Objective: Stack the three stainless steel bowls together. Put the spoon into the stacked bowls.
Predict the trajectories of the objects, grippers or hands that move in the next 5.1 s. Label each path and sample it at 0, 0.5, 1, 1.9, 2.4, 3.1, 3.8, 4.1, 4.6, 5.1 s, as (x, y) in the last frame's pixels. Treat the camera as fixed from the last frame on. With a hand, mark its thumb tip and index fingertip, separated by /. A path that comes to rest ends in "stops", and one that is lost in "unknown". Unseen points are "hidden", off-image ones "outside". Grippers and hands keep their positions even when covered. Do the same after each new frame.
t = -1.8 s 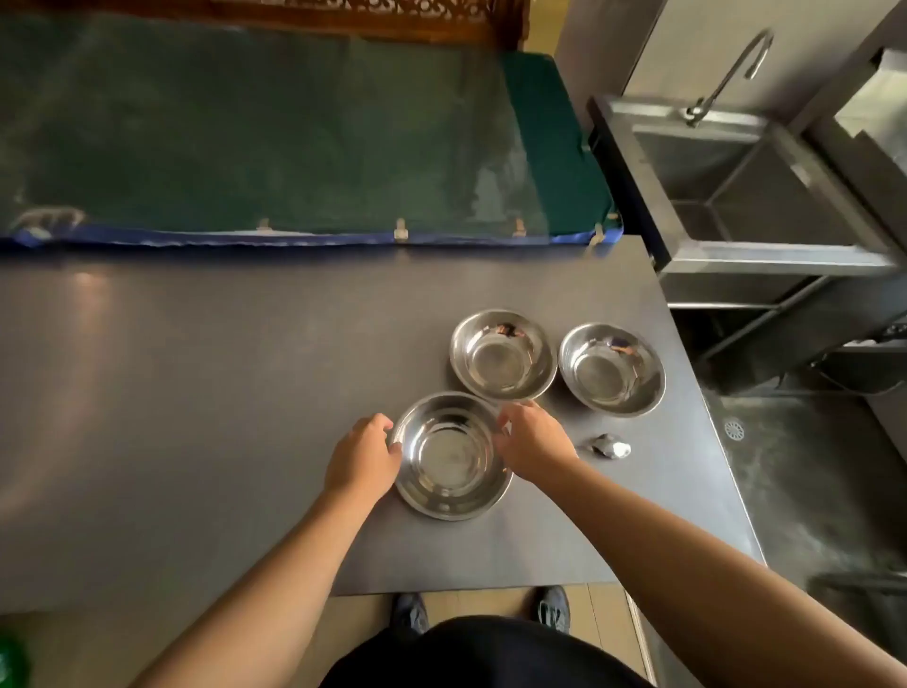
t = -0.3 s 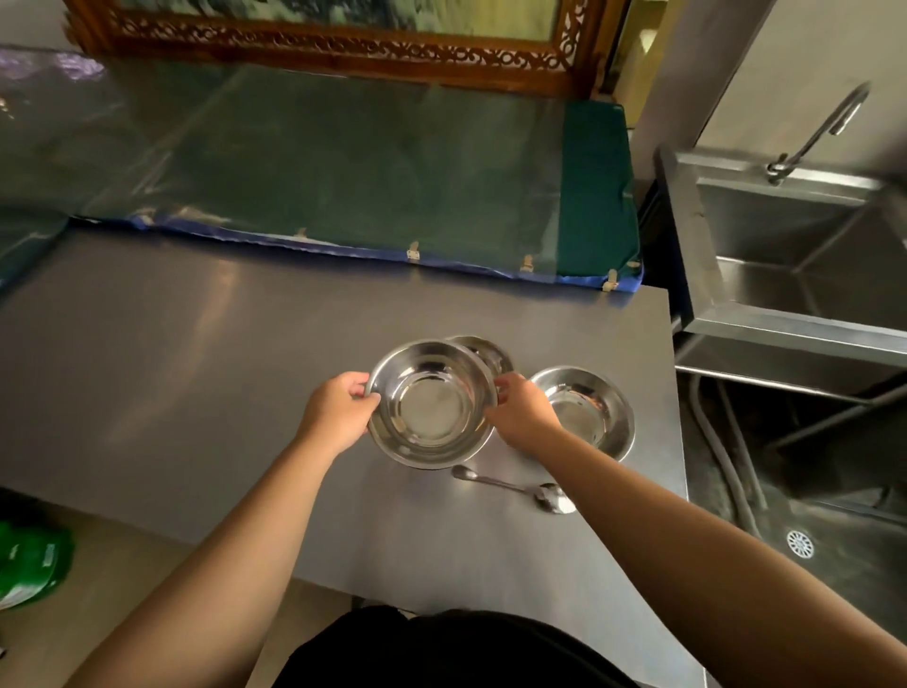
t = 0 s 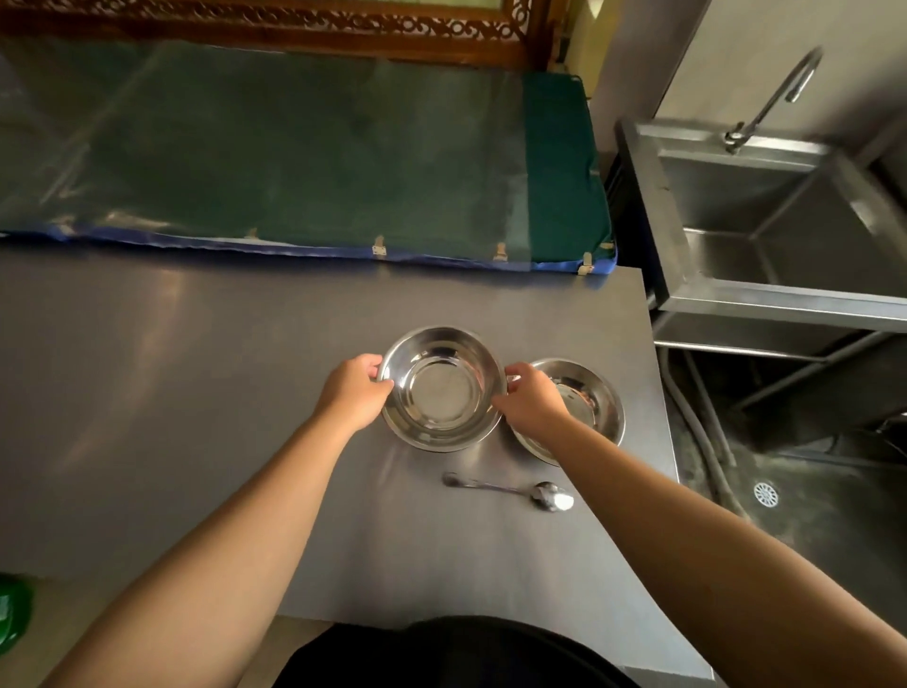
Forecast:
stainless steel bowl: (441, 389) (452, 384) (449, 388) (448, 391) (441, 400) (423, 411) hidden hidden hidden hidden
stainless steel bowl: (574, 407) (574, 407) (574, 407) (560, 414) (561, 413) (503, 380) (434, 407) stops
left hand: (385, 382)/(386, 363) (408, 379)/(407, 361) (397, 386)/(401, 365) (402, 409)/(400, 380) (402, 428)/(387, 396) (400, 434)/(374, 407) (380, 429)/(374, 400) (387, 434)/(378, 401) (391, 434)/(378, 399) (398, 454)/(388, 414)
right hand: (497, 397)/(504, 375) (496, 398)/(512, 375) (500, 397)/(501, 383) (612, 426)/(616, 395) (605, 435)/(613, 412) (548, 398)/(556, 363) (488, 421)/(489, 384) (485, 419)/(490, 392) (487, 423)/(504, 412) (492, 482)/(495, 478)

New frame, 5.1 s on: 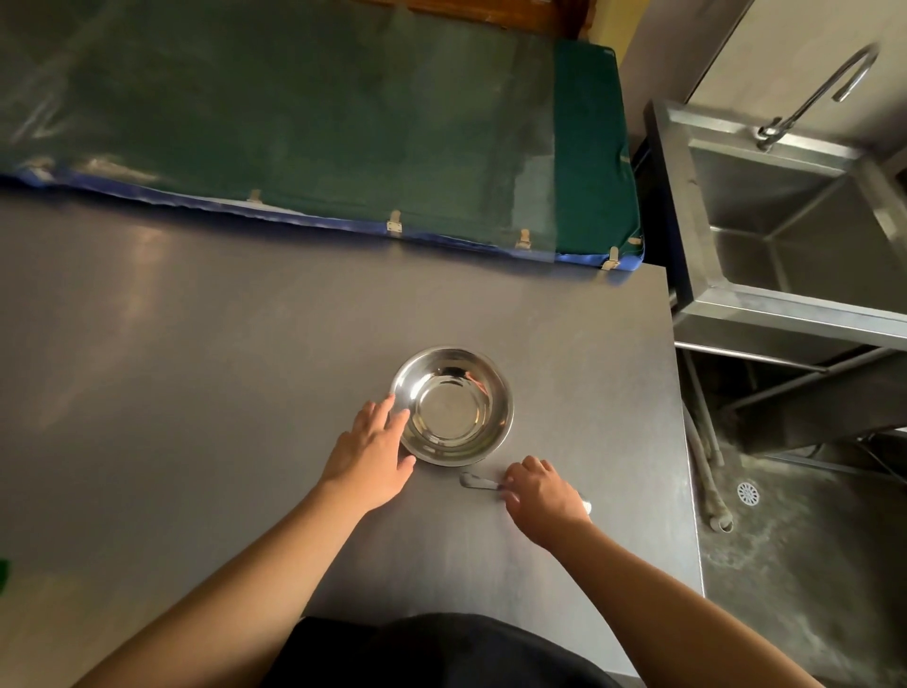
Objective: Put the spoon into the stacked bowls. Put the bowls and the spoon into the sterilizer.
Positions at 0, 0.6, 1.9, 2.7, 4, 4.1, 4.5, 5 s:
stainless steel bowl: (451, 406) (451, 406) (451, 406) (446, 410) (677, 544) (767, 604) outside hidden
metal spoon: (513, 489) (513, 460) (460, 437) (446, 438) (620, 527) (679, 563) outside hidden
left hand: (412, 453)/(402, 408) (408, 465)/(401, 422) (398, 459)/(392, 422) (390, 411)/(385, 370) (595, 480)/(619, 439) (674, 522)/(705, 485) outside unknown
right hand: (506, 485)/(508, 480) (542, 468)/(527, 465) (468, 452)/(460, 445) (498, 419)/(516, 388) (768, 624)/(785, 597) outside/(901, 680) unknown

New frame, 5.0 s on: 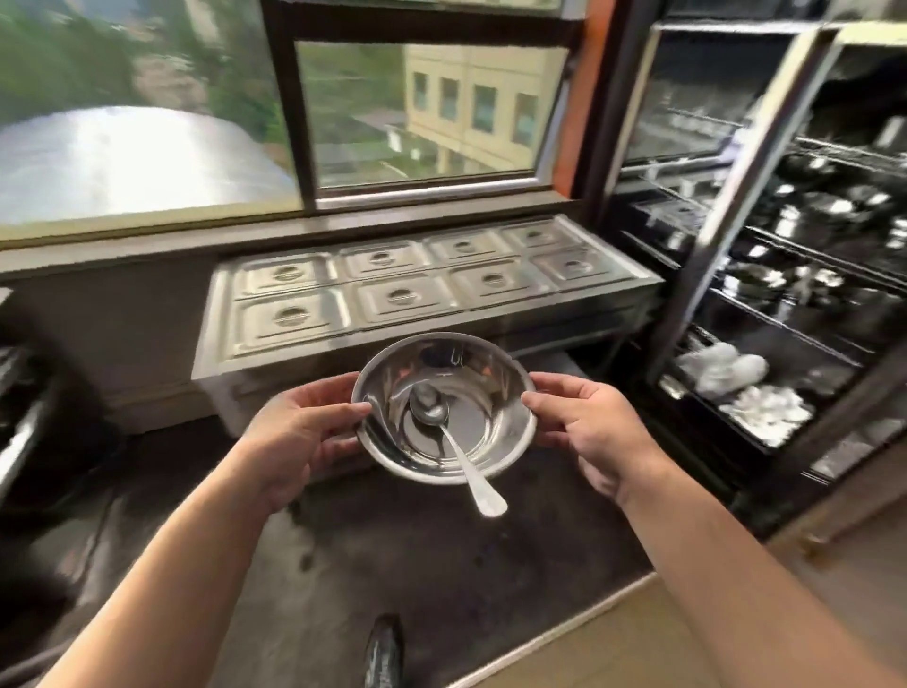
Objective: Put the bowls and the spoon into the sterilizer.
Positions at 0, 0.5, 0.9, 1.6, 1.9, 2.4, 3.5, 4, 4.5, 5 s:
stainless steel bowl: (445, 407) (534, 286) (577, 258) (692, 205) (738, 211) (794, 205) (901, 243) (906, 259) stops
metal spoon: (453, 444) (529, 305) (568, 271) (686, 216) (732, 219) (782, 212) (893, 249) (897, 262) (897, 269) (896, 260)
left hand: (369, 415)/(377, 385) (480, 269)/(495, 255) (529, 233)/(542, 226) (655, 187)/(663, 179) (704, 190)/(712, 185) (764, 188)/(775, 174) (880, 222)/(871, 227) (889, 236)/(874, 243) (888, 240)/(877, 244) (847, 251)/(858, 239)
right hand: (522, 400)/(520, 385) (591, 291)/(596, 284) (625, 263)/(639, 262) (735, 208)/(744, 208) (781, 214)/(791, 217) (826, 211)/(844, 219) outside outside outside outside

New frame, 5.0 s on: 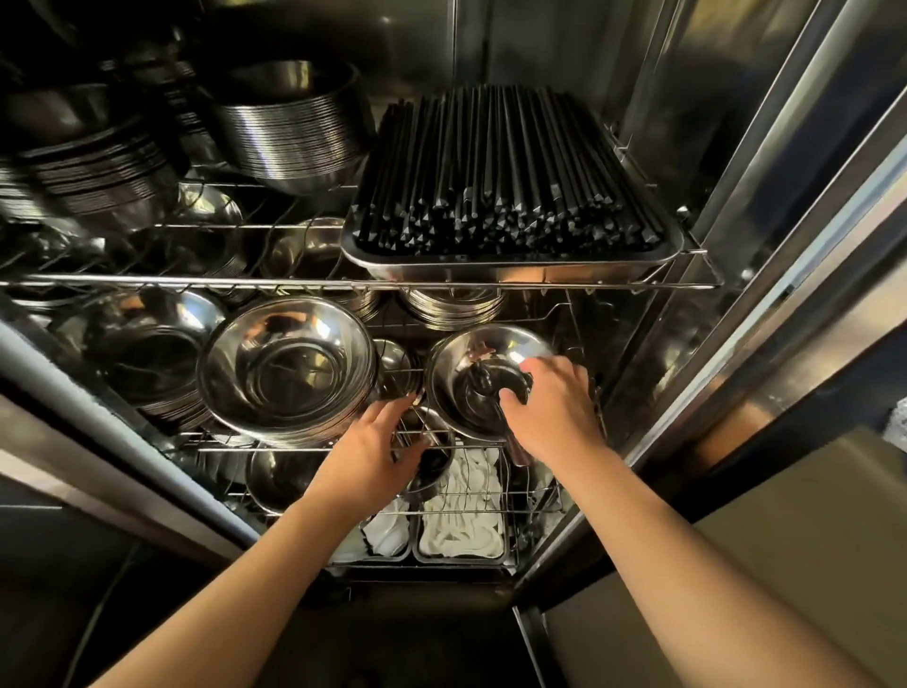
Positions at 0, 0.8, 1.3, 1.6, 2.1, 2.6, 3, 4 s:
metal spoon: (493, 401) (487, 424) (453, 511) (449, 502) (429, 500) (414, 492) hidden hidden
left hand: (423, 443)/(412, 390) (397, 500)/(378, 431) (391, 500)/(374, 430) (387, 500)/(374, 430) (381, 504)/(376, 428) (388, 507)/(376, 427) (395, 505)/(377, 428) (479, 439)/(444, 378)
right hand: (506, 387)/(524, 364) (496, 431)/(511, 458) (469, 526)/(475, 542) (446, 501)/(452, 523) (433, 495)/(436, 494) (425, 501)/(423, 487) (436, 510)/(443, 489) (497, 448)/(530, 382)

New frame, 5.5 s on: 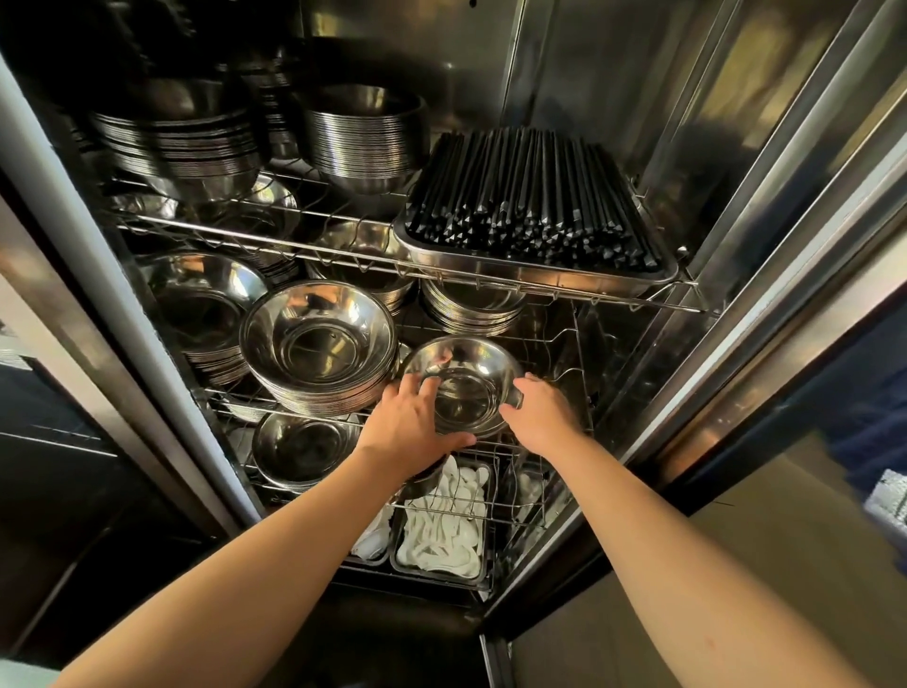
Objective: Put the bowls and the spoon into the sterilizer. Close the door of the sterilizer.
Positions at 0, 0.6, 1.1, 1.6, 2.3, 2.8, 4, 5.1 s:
sterilizer glass door: (772, 525) (772, 525) (772, 525) (772, 525) outside hidden outside (433, 362)
left hand: (474, 438)/(432, 375) (458, 441)/(428, 385) (400, 525)/(386, 438) outside unknown
right hand: (502, 402)/(517, 374) (494, 409)/(513, 379) (475, 498)/(490, 439) unknown

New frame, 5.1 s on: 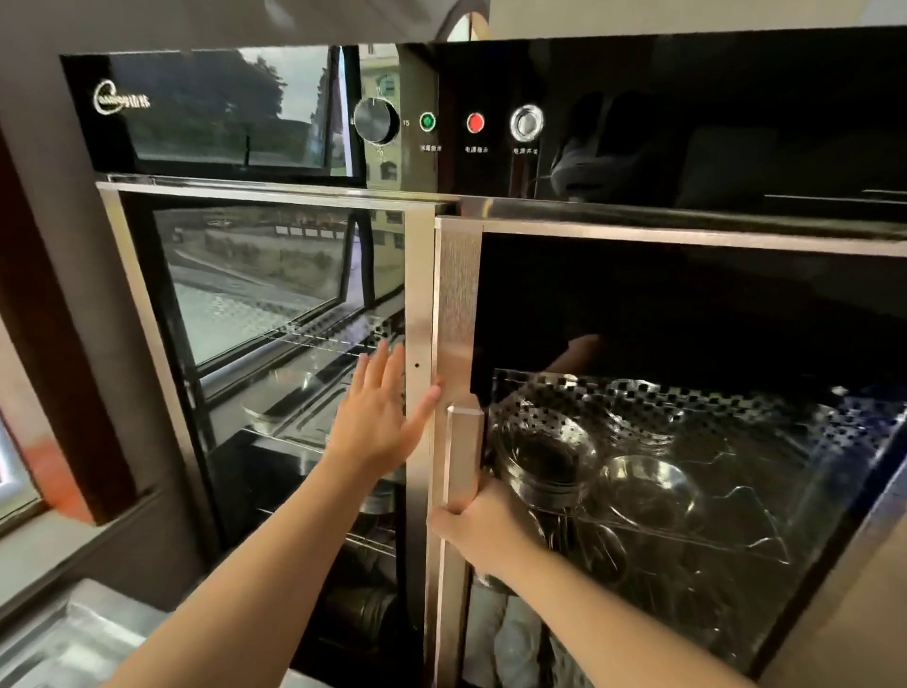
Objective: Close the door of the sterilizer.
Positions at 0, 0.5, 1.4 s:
sterilizer glass door: (659, 461) (644, 438) (642, 445)
right hand: (429, 515)/(445, 510) (428, 467)/(442, 469) (435, 446)/(449, 441)

